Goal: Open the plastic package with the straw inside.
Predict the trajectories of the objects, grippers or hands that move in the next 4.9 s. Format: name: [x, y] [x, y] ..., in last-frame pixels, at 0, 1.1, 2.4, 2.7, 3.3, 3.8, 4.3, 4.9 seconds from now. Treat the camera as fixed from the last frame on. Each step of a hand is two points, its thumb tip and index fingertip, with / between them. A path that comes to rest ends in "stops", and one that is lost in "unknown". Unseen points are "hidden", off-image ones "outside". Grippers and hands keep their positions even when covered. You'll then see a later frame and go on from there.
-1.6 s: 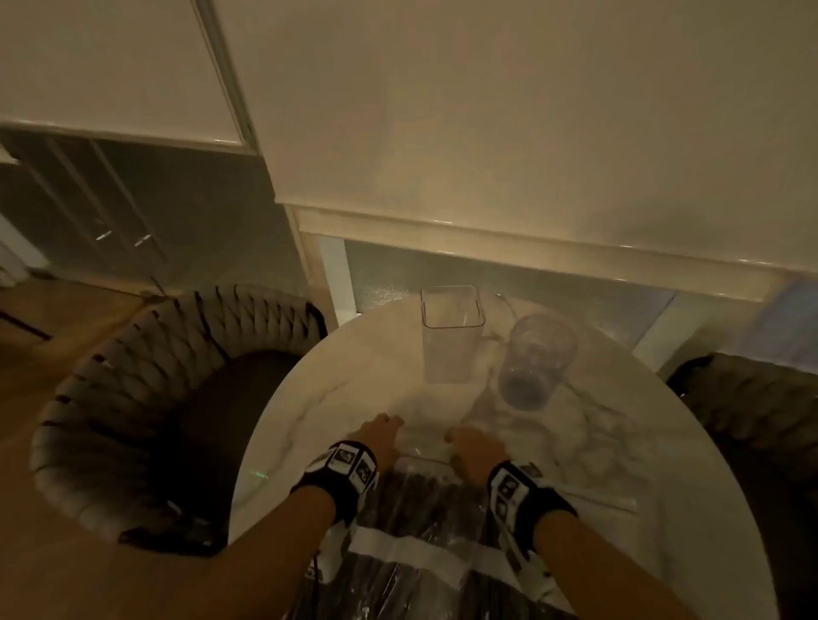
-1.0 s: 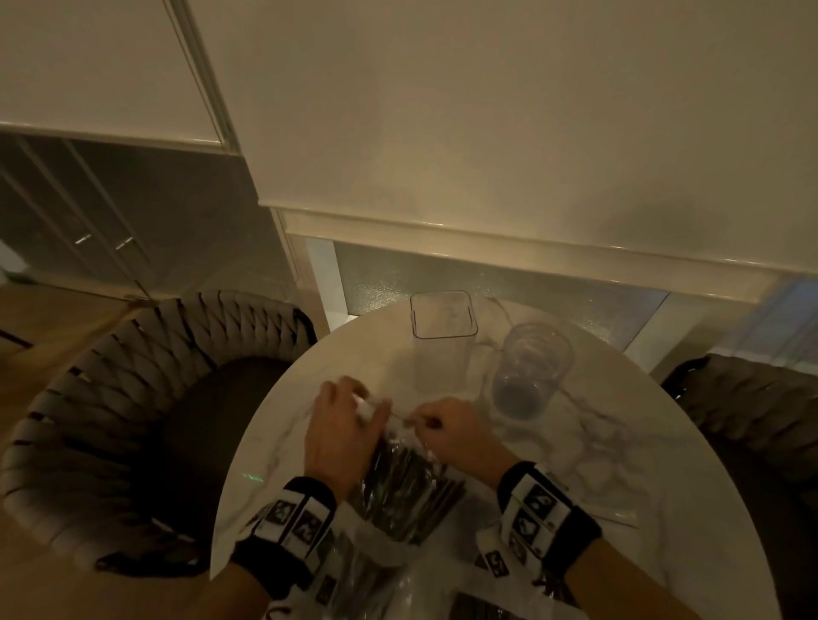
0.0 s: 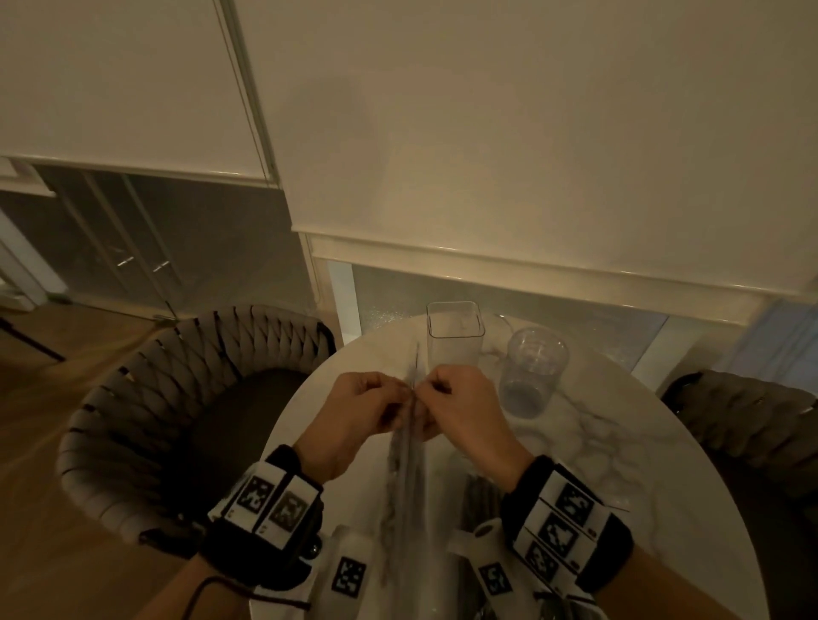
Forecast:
clear zip bag for straws: [405, 486] [427, 446] [433, 439] [430, 435] [438, 439] [445, 425] [453, 446] [478, 403]
bunch of wrapped black straws: [401, 499] [424, 450] [430, 432] [430, 425] [438, 426] [445, 413] [453, 418] [468, 371]
left hand: [405, 389]/[416, 400] [335, 433]/[378, 388] [392, 447]/[365, 375] [411, 438]/[351, 383] [397, 472]/[396, 386] [431, 453]/[381, 380] [417, 432]/[394, 391] [468, 390]/[462, 368]
right hand: [417, 379]/[419, 400] [503, 422]/[494, 411] [512, 419]/[501, 397] [470, 447]/[467, 407] [490, 406]/[490, 422] [497, 422]/[483, 396] [512, 422]/[504, 410] [532, 365]/[519, 355]

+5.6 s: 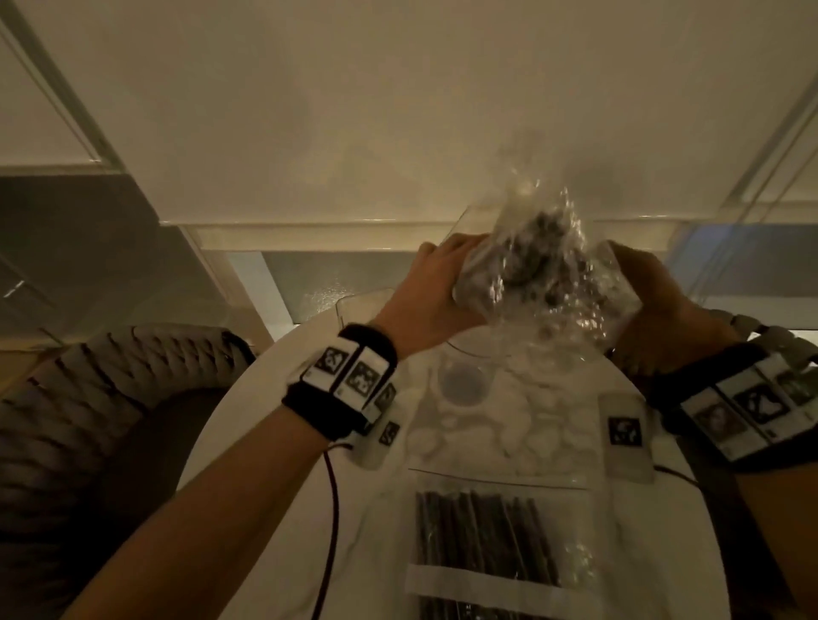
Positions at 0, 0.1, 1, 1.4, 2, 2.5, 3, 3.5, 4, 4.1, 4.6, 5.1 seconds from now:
clear zip bag for straws: [543, 262] [544, 240] [505, 236] [499, 238] [502, 243] [493, 247] [495, 259] [490, 247] [496, 227] [498, 220] [503, 201] [482, 235]
bunch of wrapped black straws: [539, 262] [533, 245] [492, 252] [486, 263] [486, 283] [475, 315] [473, 325] [470, 339] stops
left hand: [505, 309]/[493, 263] [501, 282]/[485, 257] [498, 264]/[485, 234] [496, 259]/[482, 231] [499, 257]/[489, 227] [477, 240]/[468, 223] [461, 243]/[454, 242] [446, 235]/[445, 229] [437, 209]/[438, 199] [442, 198]/[438, 190] [452, 167]/[456, 170] [456, 196]/[452, 192]
right hand: [570, 275]/[538, 284] [572, 273]/[539, 269] [486, 277]/[489, 266] [488, 276]/[491, 258] [491, 269]/[497, 257] [503, 262]/[503, 265] [516, 262]/[517, 265] [524, 250]/[523, 250] [543, 228]/[538, 232] [544, 218]/[536, 205] [561, 210]/[554, 208] [529, 234]/[534, 240]

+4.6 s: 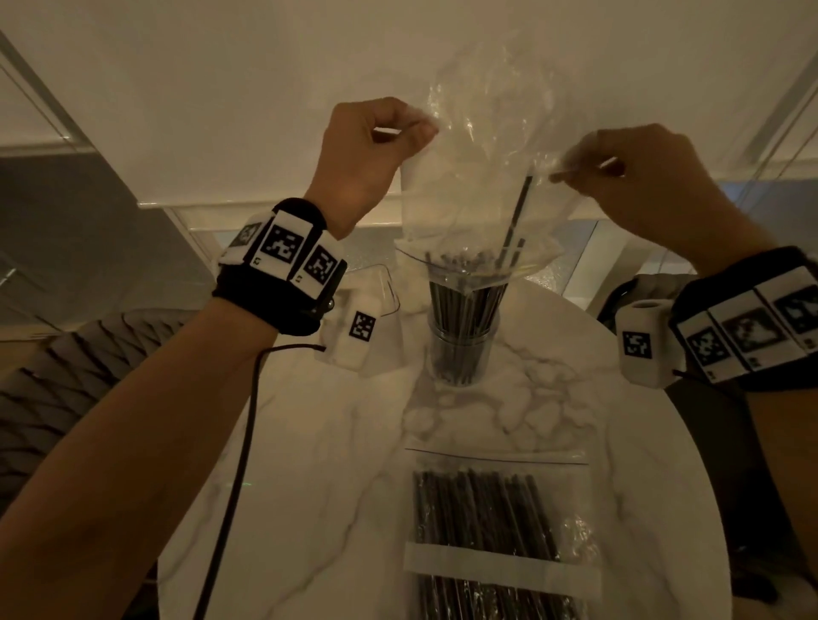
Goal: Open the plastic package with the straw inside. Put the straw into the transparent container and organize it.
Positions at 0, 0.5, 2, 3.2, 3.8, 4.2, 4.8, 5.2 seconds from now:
clear zip bag for straws: [488, 160] [467, 200] [299, 543] stops
bunch of wrapped black straws: [464, 316] [464, 316] [464, 316] [465, 302] [468, 300] [468, 306] [466, 305] [471, 297]
left hand: [434, 125]/[439, 128] [441, 159]/[437, 155] [332, 396]/[335, 383] [458, 325]/[433, 274] [454, 275]/[456, 257] [439, 278]/[413, 252] [442, 295]/[446, 289] [498, 347]/[431, 286]
right hand: [558, 171]/[550, 169] [523, 199]/[529, 206] [477, 409]/[472, 406] [479, 308]/[483, 269] [495, 236]/[498, 250] [526, 287]/[543, 250] [481, 265]/[486, 273] [499, 311]/[502, 267]

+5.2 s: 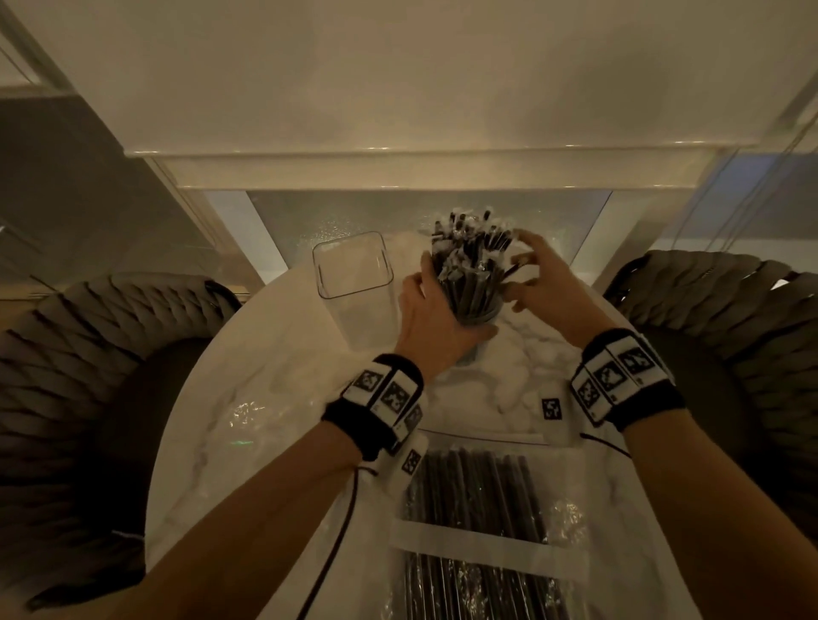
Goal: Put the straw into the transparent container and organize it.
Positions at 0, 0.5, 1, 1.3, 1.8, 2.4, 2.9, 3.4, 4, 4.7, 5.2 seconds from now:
bunch of wrapped black straws: [470, 271] [472, 265] [478, 249] [474, 265] [474, 263] [474, 258] [470, 265] [471, 278] [476, 271] [465, 267] [468, 268]
left hand: [497, 325]/[428, 257] [430, 272]/[437, 231] [504, 268]/[481, 253] [475, 283]/[459, 289] [475, 307]/[457, 262] [511, 278]/[463, 224] [462, 285]/[461, 234] [438, 272]/[441, 257] [463, 287]/[451, 278] [469, 289]/[437, 244] [454, 275]/[453, 246]
right hand: [500, 286]/[506, 239] [507, 282]/[528, 243] [503, 258]/[484, 250] [539, 266]/[516, 232] [495, 280]/[488, 257] [504, 235]/[488, 208] [456, 274]/[488, 239] [489, 266]/[483, 264] [462, 283]/[493, 250] [457, 284]/[483, 251] [489, 259]/[516, 215]

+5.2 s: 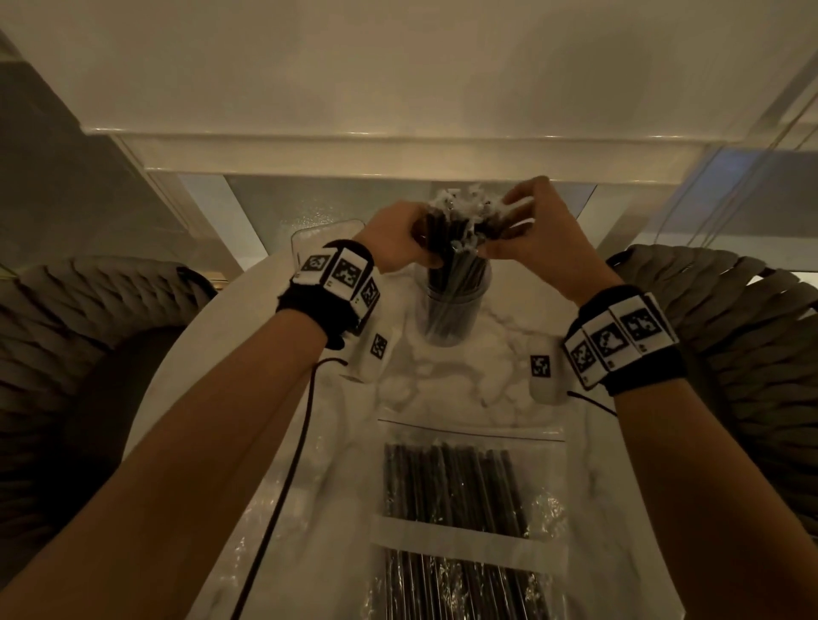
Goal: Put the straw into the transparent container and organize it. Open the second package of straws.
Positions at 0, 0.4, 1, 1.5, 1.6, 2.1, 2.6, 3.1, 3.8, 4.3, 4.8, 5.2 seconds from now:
bunch of wrapped black straws: [455, 260] [453, 263] [451, 260] [457, 263] [457, 264] [459, 261] [456, 266] [456, 264] [456, 265] [454, 272] stops
left hand: [440, 266]/[440, 237] [468, 297]/[421, 222] [451, 267]/[439, 246] [418, 267]/[422, 229] [406, 264]/[404, 229] [448, 260]/[447, 254] [433, 277]/[423, 262] [454, 282]/[438, 276] [457, 257]/[432, 264] [441, 258]/[429, 274] [423, 407]/[415, 380] [418, 430]/[419, 432]
right hand: [476, 251]/[505, 206] [481, 258]/[508, 222] [466, 252]/[467, 224] [499, 264]/[494, 232] [518, 262]/[518, 228] [481, 248]/[488, 253] [484, 275]/[493, 265] [478, 264]/[492, 247] [467, 256]/[472, 262] [479, 254]/[498, 261] [448, 447]/[460, 395] [460, 433]/[463, 427]

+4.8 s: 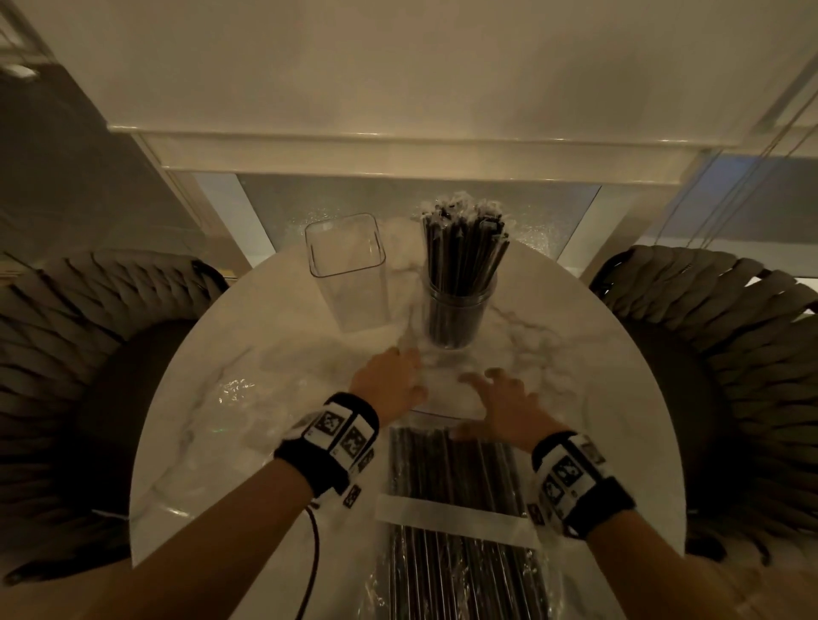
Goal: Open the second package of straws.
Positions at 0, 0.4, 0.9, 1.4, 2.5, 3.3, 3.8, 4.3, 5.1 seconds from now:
zip bag of black straws: [460, 519] [467, 519] [445, 453] [404, 449] [406, 538] [407, 474] [408, 471] [413, 460] [411, 482]
left hand: [428, 391]/[420, 367] [422, 412]/[424, 413] [420, 346]/[414, 361] [396, 399]/[390, 420] [388, 385]/[404, 411] [321, 361]/[336, 371] [355, 384]/[387, 406] [308, 446]/[337, 385] [363, 525]/[368, 382]
right hand: [451, 429]/[463, 383] [463, 416]/[466, 410] [423, 450]/[421, 418] [399, 478]/[383, 416] [418, 381]/[434, 414] [481, 370]/[489, 367] [489, 377]/[494, 367] [537, 400]/[515, 393] [472, 457]/[435, 413]

